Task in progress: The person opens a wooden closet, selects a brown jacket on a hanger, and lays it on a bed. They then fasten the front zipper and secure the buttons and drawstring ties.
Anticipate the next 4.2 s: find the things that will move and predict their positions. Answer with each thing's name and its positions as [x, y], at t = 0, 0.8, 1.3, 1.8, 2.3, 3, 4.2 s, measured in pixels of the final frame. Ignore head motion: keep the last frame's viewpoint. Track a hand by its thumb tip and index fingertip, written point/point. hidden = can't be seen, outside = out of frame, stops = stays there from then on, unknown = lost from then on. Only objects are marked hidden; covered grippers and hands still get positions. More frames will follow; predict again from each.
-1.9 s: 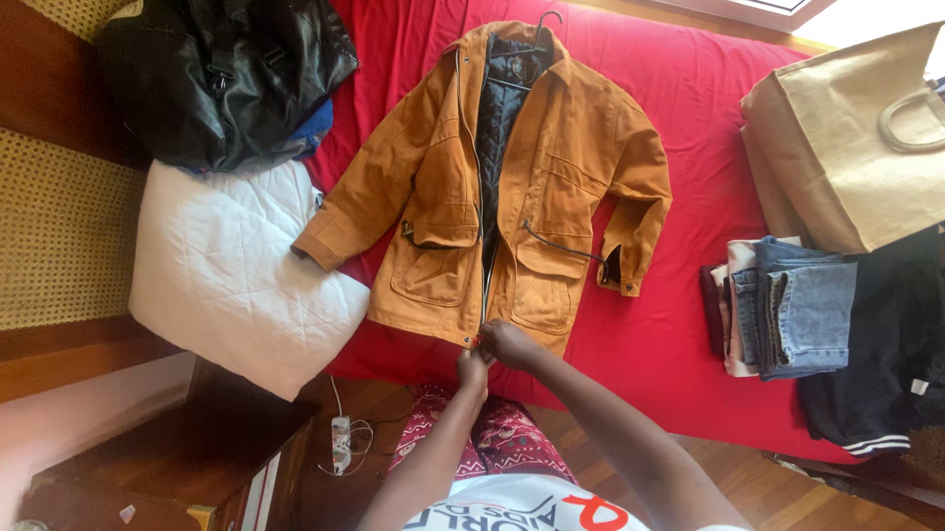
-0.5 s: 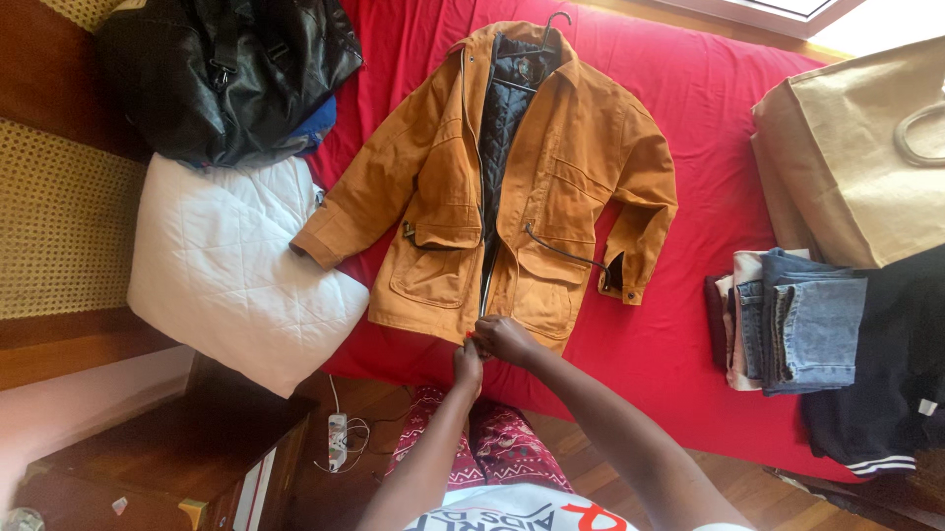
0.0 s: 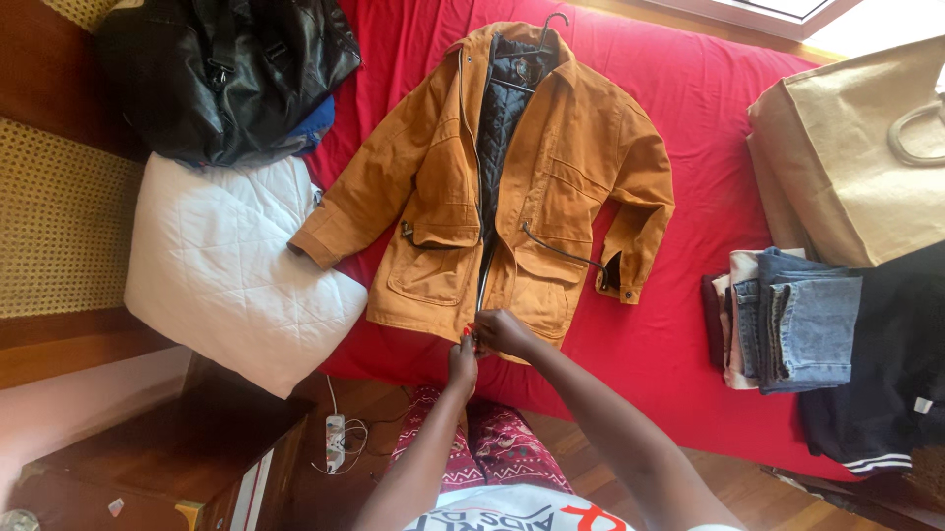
right hand: [472, 328]/[482, 330] [478, 322]/[488, 323] [482, 329]/[488, 333] [482, 340]/[491, 339] [482, 343]/[487, 337] [490, 351]/[492, 346] [486, 336]/[496, 328]

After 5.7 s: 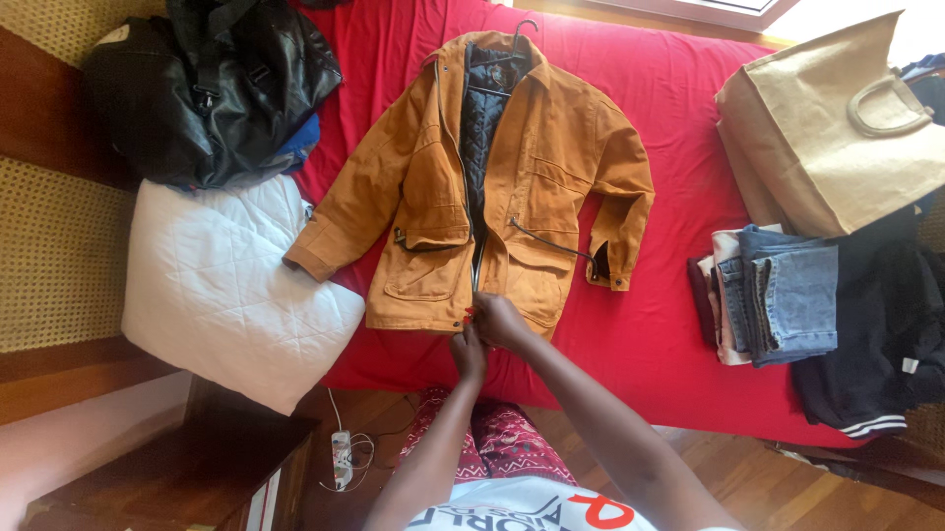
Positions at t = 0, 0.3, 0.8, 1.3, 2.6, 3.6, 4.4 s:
left hand: [465, 318]/[482, 340] [453, 314]/[473, 313] [474, 311]/[483, 325] [475, 314]/[480, 324] [471, 320]/[483, 333] [473, 335]/[483, 339] [478, 327]/[488, 331]
right hand: [475, 318]/[483, 314] [481, 306]/[481, 308] [477, 311]/[488, 311] [474, 310]/[483, 311] [483, 319]/[491, 315] [489, 335]/[490, 329] [476, 318]/[477, 323]

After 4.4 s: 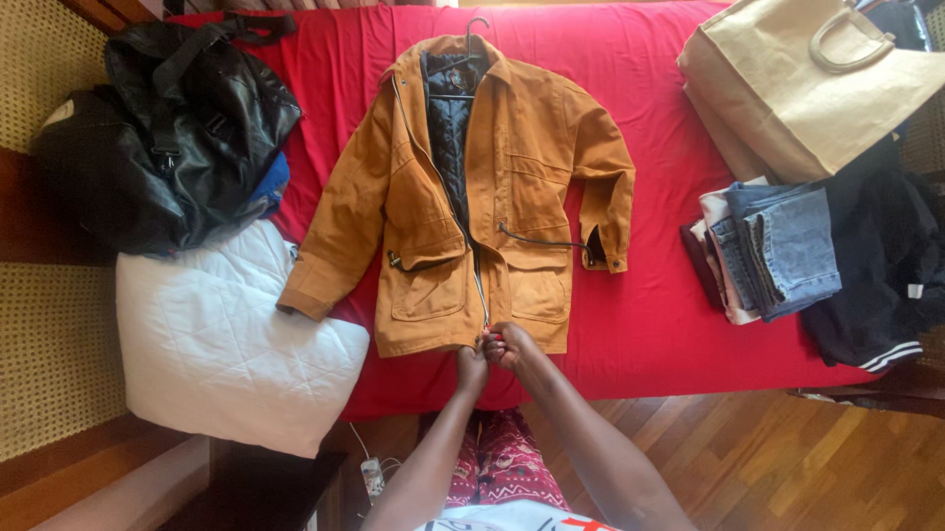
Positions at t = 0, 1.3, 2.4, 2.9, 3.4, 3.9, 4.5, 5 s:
left hand: [486, 334]/[497, 335] [475, 356]/[481, 360] [468, 355]/[473, 352] [487, 298]/[471, 291] [478, 233]/[476, 237] [481, 237]/[475, 247] [480, 249]/[478, 258] [487, 251]/[479, 266]
right hand: [483, 325]/[485, 329] [475, 220]/[473, 221] [482, 190]/[480, 189] [478, 200]/[472, 205] [476, 201]/[470, 208] [463, 189]/[464, 188] [470, 195]/[473, 194] [473, 188]/[474, 189]

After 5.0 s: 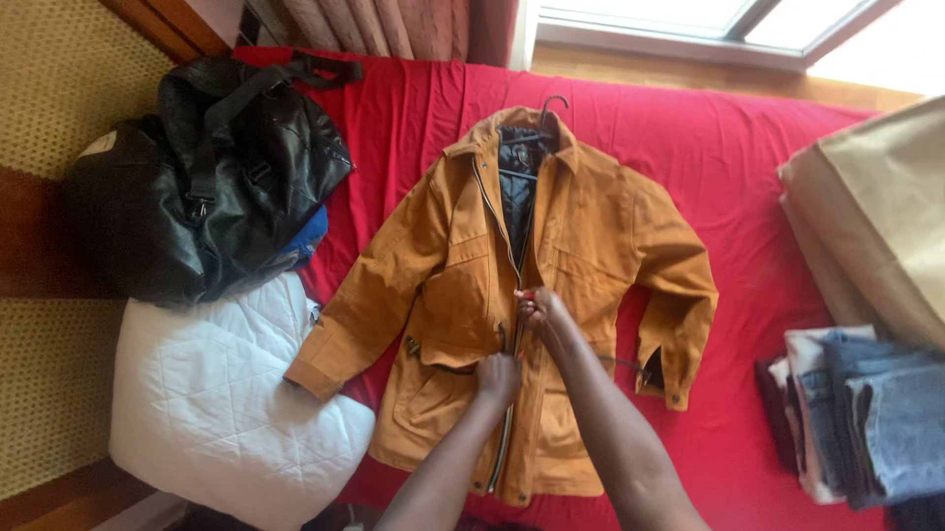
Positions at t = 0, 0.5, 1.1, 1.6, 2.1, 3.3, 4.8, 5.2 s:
brown jacket on a hanger: [517, 301] [515, 288] [542, 321] [546, 361] [558, 354] [552, 360] [562, 349] [557, 358]
left hand: [521, 361]/[510, 375] [470, 365]/[465, 370] [419, 402]/[414, 410] [460, 392]/[459, 373] [530, 324]/[536, 283] [572, 442]/[568, 402] [566, 485]/[574, 416] [564, 478]/[570, 423]
right hand: [516, 288]/[517, 290] [583, 301]/[601, 299] [666, 365]/[681, 372] [615, 370]/[622, 354] [615, 312]/[603, 292] [542, 366]/[559, 358] [589, 231]/[586, 221] [542, 290]/[567, 252]

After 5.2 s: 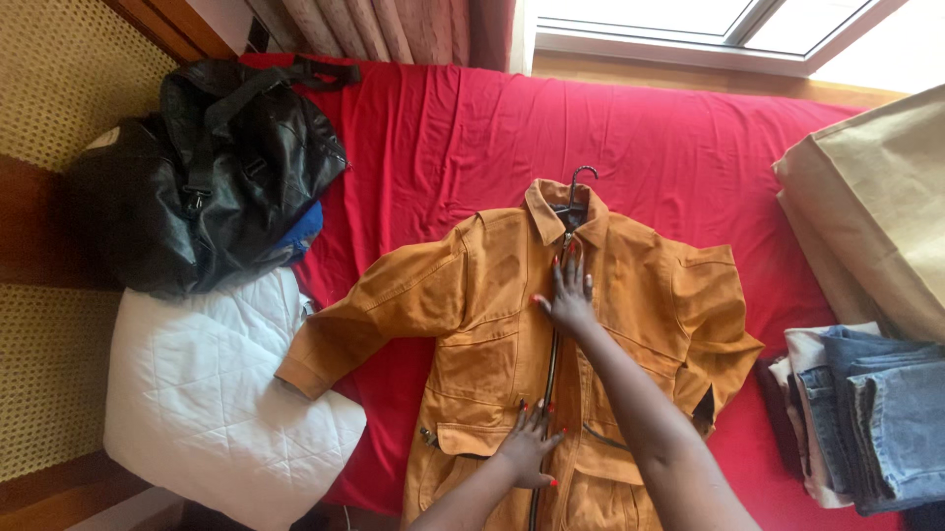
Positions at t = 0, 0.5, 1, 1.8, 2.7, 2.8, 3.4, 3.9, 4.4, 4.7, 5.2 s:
brown jacket on a hanger: [549, 361] [545, 362] [553, 364] [559, 356] [557, 360] [556, 359] [552, 364] [554, 376] [556, 387] stops
left hand: [555, 484]/[563, 429] [569, 473]/[547, 421] [536, 468]/[532, 456] [539, 471]/[525, 475] [532, 474]/[523, 479] [533, 474]/[523, 479] [541, 502]/[534, 501] [551, 450]/[536, 444] [547, 449]/[556, 461] [558, 433]/[565, 439] [536, 442]/[535, 460]
right hand: [534, 293]/[560, 256] [562, 312]/[579, 281] [544, 325]/[559, 295] [561, 237]/[562, 217] [567, 238]/[569, 229] [564, 238]/[566, 226] [554, 370]/[575, 350] [598, 465]/[606, 456] [547, 464]/[548, 460] [546, 471]/[543, 473] [569, 489]/[572, 489]

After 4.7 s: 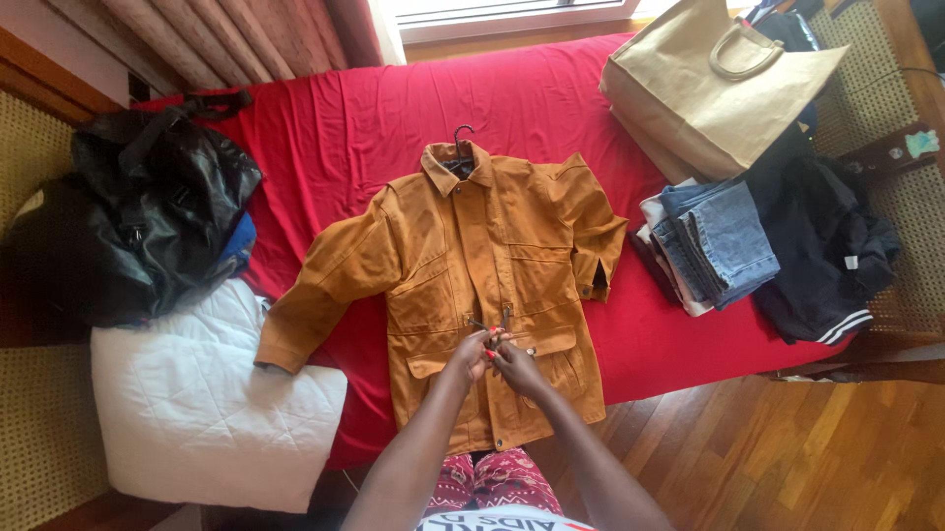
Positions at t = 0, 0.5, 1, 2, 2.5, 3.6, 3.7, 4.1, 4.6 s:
left hand: [494, 327]/[501, 330] [482, 342]/[485, 357] [496, 346]/[498, 352] [438, 327]/[451, 334] [508, 348]/[513, 344] [480, 331]/[493, 335] [477, 331]/[492, 336] [481, 333]/[493, 339] [471, 342]/[472, 339]
right hand: [491, 356]/[491, 360] [513, 365]/[517, 366] [498, 328]/[487, 329] [571, 307]/[563, 307] [499, 318]/[498, 320] [487, 341]/[485, 338] [486, 347]/[481, 339] [486, 350]/[484, 345] [503, 323]/[504, 323]

